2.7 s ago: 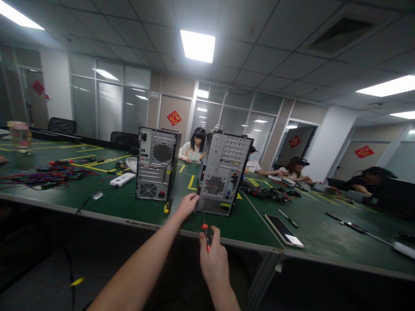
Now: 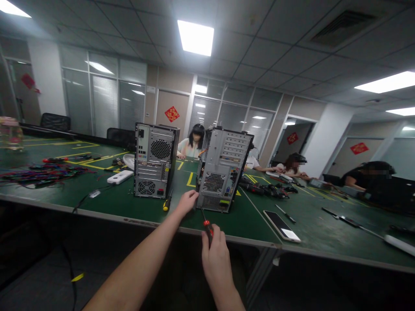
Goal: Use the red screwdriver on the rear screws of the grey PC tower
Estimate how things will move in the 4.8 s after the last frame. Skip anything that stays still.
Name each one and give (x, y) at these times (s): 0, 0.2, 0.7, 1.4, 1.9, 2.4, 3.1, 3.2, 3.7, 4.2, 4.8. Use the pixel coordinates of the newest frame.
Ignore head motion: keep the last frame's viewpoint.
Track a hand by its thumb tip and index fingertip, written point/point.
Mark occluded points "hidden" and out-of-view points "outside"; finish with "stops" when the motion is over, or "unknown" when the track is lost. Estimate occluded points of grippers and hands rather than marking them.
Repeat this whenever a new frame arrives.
right hand: (205, 232)/(207, 227) (207, 232)/(208, 232) (209, 235)/(206, 227) (210, 236)/(204, 234) (208, 236)/(205, 229) (209, 238)/(205, 230) (208, 237)/(206, 229) (208, 235)/(208, 230) (208, 244)/(205, 236) (209, 246)/(201, 236) (205, 241)/(204, 238)

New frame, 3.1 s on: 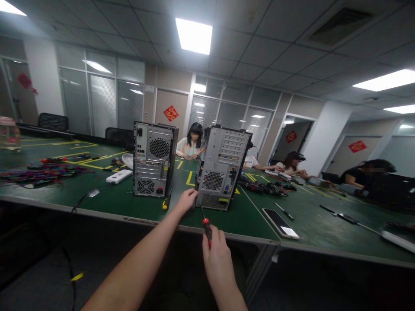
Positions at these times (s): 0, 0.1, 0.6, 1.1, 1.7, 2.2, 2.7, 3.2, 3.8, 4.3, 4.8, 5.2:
right hand: (208, 234)/(206, 227) (207, 232)/(207, 228) (208, 241)/(204, 234) (209, 244)/(201, 234) (205, 239)/(204, 236) (205, 234)/(205, 238) (207, 241)/(204, 230) (204, 235)/(203, 234) (208, 229)/(206, 234) (207, 240)/(204, 232) (208, 232)/(206, 235) (209, 232)/(207, 234)

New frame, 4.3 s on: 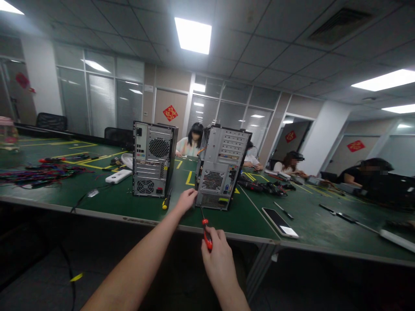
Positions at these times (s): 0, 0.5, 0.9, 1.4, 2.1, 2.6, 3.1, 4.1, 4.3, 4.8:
right hand: (207, 240)/(204, 231) (208, 231)/(206, 234) (209, 232)/(207, 234) (208, 235)/(208, 234) (207, 227)/(207, 231) (211, 225)/(206, 235) unknown

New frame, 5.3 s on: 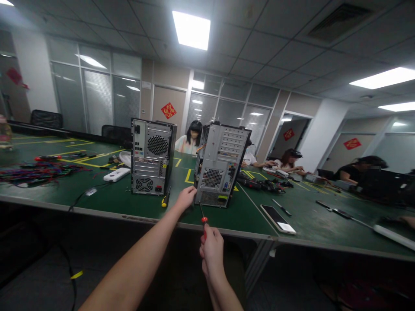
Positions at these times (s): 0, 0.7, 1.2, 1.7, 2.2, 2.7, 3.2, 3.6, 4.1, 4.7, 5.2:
red and black screwdriver: (205, 222) (204, 223) (205, 223) (206, 224) (197, 225) (198, 214) (198, 212) (198, 215) (197, 216) (194, 218) (199, 216)
left hand: (196, 190)/(195, 195) (196, 190)/(196, 196) (196, 190)/(196, 196) (195, 189)/(196, 194) (183, 184)/(187, 187) (183, 185)/(188, 188) (183, 185)/(188, 189) (183, 185)/(188, 189) (184, 186)/(189, 189) (187, 181)/(193, 191) (189, 186)/(191, 190)

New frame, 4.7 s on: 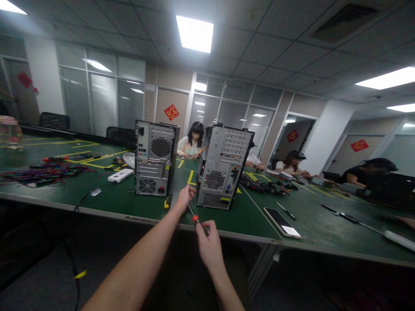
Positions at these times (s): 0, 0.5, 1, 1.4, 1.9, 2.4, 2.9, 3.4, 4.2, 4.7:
red and black screwdriver: (196, 220) (202, 218) (203, 216) (203, 216) (204, 217) (205, 218) (216, 227) (236, 235) (234, 231) (233, 231)
left hand: (189, 182)/(196, 193) (192, 188)/(193, 192) (197, 189)/(193, 196) (197, 190)/(193, 197) (197, 190)/(194, 198) (197, 193)/(194, 199) (197, 188)/(197, 197) (198, 192)/(200, 197) stops
right hand: (197, 223)/(201, 228) (203, 220)/(206, 227) (205, 218)/(207, 225) (204, 221)/(207, 225) (204, 222)/(207, 226) (205, 223)/(208, 226) (217, 232)/(219, 236) (237, 242)/(238, 244) (235, 237)/(237, 239) (234, 237)/(236, 238)

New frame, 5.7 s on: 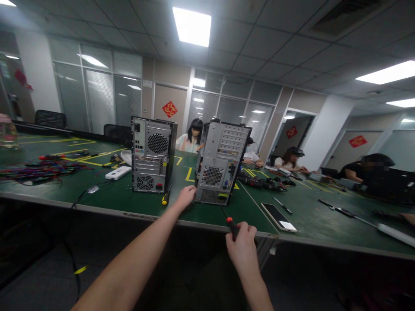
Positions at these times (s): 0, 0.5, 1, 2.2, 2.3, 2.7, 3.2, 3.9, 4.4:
right hand: (232, 231)/(234, 228) (234, 229)/(235, 227) (235, 238)/(236, 234) (234, 245)/(237, 237) (235, 245)/(237, 235) (237, 247)/(239, 236) (239, 249)/(237, 236) (234, 246)/(236, 240) (237, 246)/(236, 235)

